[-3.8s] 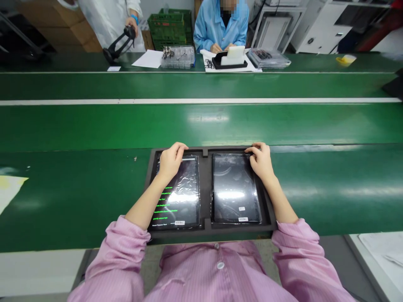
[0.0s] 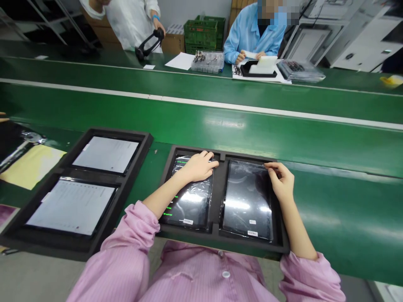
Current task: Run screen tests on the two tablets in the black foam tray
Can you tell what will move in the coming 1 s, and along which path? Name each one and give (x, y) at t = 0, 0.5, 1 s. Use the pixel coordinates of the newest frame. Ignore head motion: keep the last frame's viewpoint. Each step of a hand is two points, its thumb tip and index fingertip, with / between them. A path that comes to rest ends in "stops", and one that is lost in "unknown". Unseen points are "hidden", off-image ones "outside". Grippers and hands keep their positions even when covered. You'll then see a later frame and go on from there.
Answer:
left hand: (210, 169)/(215, 166) (201, 147)/(204, 151) (186, 138)/(190, 134)

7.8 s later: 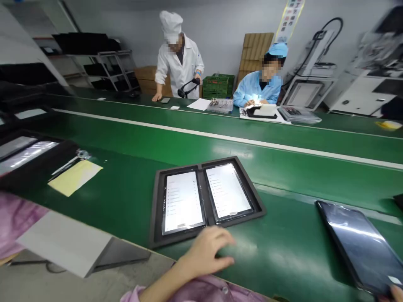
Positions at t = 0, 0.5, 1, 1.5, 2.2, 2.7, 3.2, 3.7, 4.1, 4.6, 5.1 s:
black foam tray with tablets: (204, 199) (217, 210) (226, 220) stops
left hand: (232, 256)/(233, 245) (222, 255)/(222, 251) (189, 214)/(185, 205) (185, 205)/(187, 197) (184, 205)/(179, 184) (176, 194)/(177, 189) (188, 202)/(192, 201) (205, 187)/(211, 187) (215, 187)/(222, 182) (211, 185)/(214, 186) (212, 176)/(213, 179)

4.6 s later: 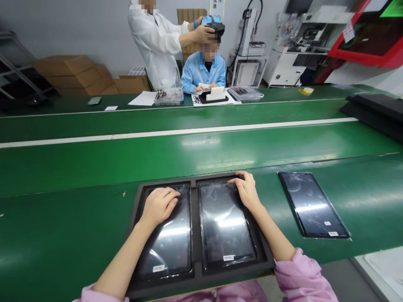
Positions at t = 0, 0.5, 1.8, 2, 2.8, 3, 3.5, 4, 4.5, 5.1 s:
left hand: (174, 198)/(179, 196) (173, 187)/(177, 187) (179, 186)/(175, 188) (177, 186)/(176, 188) (173, 193)/(176, 187) (178, 191)/(180, 187) (190, 199)/(184, 190) (190, 198)/(185, 190) (181, 220)/(184, 186) (146, 197)/(160, 191)
right hand: (236, 180)/(226, 185) (238, 180)/(232, 180) (239, 186)/(229, 175) (236, 178)/(229, 176) (231, 187)/(226, 191) (241, 190)/(237, 191) (248, 198)/(240, 197) (247, 198)/(240, 194) (225, 209)/(227, 183) (226, 201)/(229, 182)

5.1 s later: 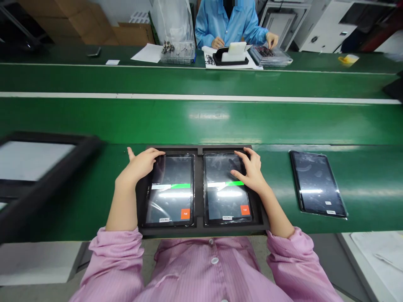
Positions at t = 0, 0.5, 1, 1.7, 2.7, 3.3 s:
left hand: (150, 158)/(164, 155) (152, 161)/(164, 155) (182, 157)/(181, 154) (183, 156)/(189, 156) (164, 147)/(150, 131) (166, 146)/(172, 139)
right hand: (229, 170)/(234, 153) (231, 170)/(234, 154) (222, 182)/(219, 169) (253, 164)/(236, 166) (250, 159)/(244, 160) (251, 164)/(245, 158)

